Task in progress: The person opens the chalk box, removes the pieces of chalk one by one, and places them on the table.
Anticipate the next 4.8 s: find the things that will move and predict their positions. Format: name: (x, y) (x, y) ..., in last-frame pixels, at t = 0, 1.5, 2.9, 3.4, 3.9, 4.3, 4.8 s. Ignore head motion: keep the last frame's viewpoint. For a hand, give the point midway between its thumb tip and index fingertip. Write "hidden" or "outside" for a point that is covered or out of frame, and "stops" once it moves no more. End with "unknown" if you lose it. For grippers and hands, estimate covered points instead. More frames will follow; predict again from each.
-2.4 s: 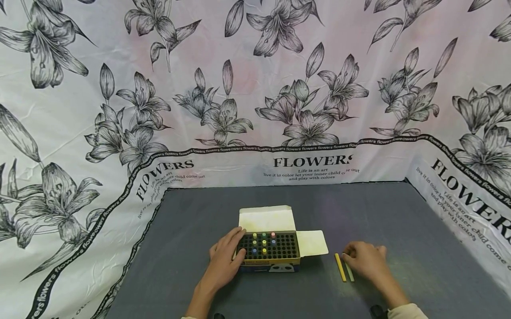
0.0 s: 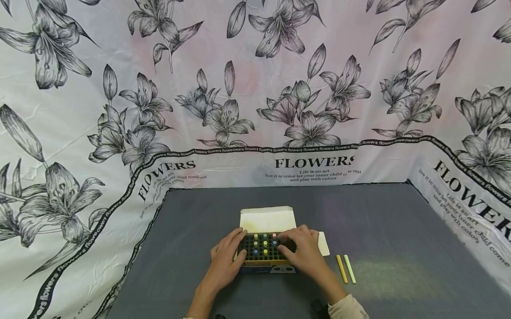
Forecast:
blue chalk stick: (275, 244) (275, 240) (299, 233) (327, 234) (349, 240) (355, 250) (357, 266)
right hand: (281, 242) (278, 238) (308, 227) (336, 226) (356, 231) (358, 239) (355, 251)

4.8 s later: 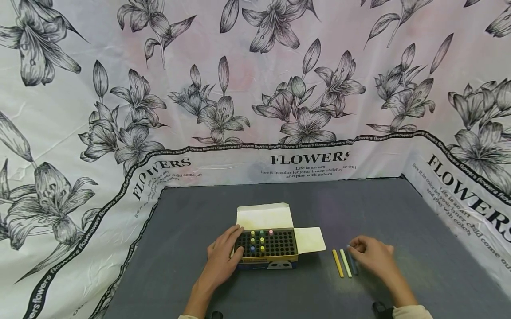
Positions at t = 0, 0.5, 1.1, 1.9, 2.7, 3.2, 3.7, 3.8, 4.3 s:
right hand: (351, 246) (351, 249) (349, 236) (319, 225) (281, 232) (276, 233) stops

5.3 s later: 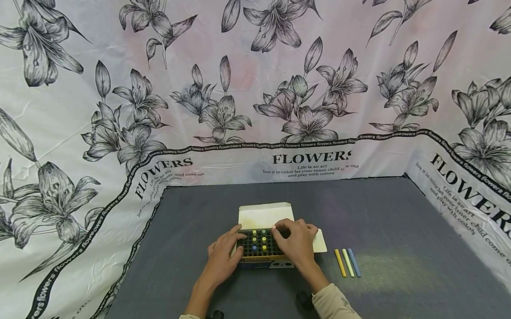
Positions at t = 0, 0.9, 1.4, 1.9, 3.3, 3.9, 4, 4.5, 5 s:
pink chalk stick: (274, 230) (281, 225) (306, 220) (339, 224) (361, 261) stops
right hand: (277, 227) (286, 221) (313, 216) (346, 216) (359, 247) (359, 250) (360, 248) (351, 229) (318, 229)

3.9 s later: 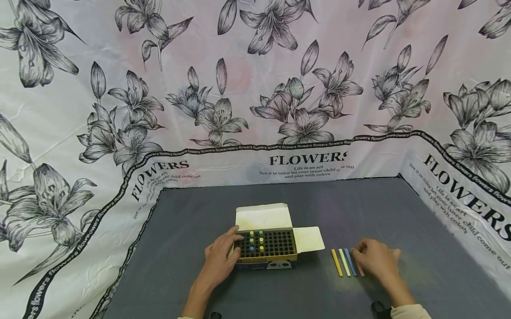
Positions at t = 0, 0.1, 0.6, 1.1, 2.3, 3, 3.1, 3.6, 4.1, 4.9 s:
bright yellow chalk stick: (262, 248) (262, 248) (262, 248) (262, 248) (262, 248) (261, 247) (261, 247) (261, 246) (263, 243) (285, 234)
right hand: (356, 250) (357, 248) (348, 229) (315, 229) (265, 247) (265, 245) (265, 245) (264, 243) (267, 237) (292, 226)

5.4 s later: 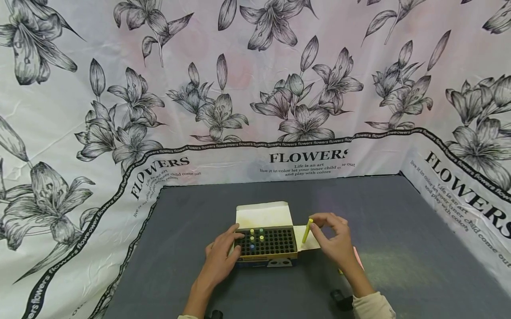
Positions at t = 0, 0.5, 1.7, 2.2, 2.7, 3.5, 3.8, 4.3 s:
bright yellow chalk stick: (307, 231) (326, 232) (366, 254) (366, 260) stops
right hand: (313, 222) (332, 222) (362, 240) (362, 246) (363, 245) (346, 225) (330, 225) (299, 226)

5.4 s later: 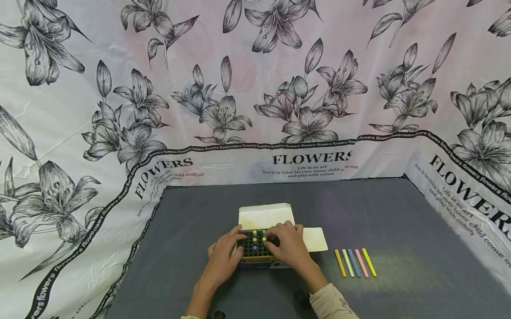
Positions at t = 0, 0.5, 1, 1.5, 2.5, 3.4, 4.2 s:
pale yellow chalk stick: (264, 239) (264, 239) (264, 238) (264, 236) (297, 228) (351, 234) (378, 256)
right hand: (268, 240) (268, 238) (267, 237) (268, 232) (304, 220) (356, 224) (374, 241)

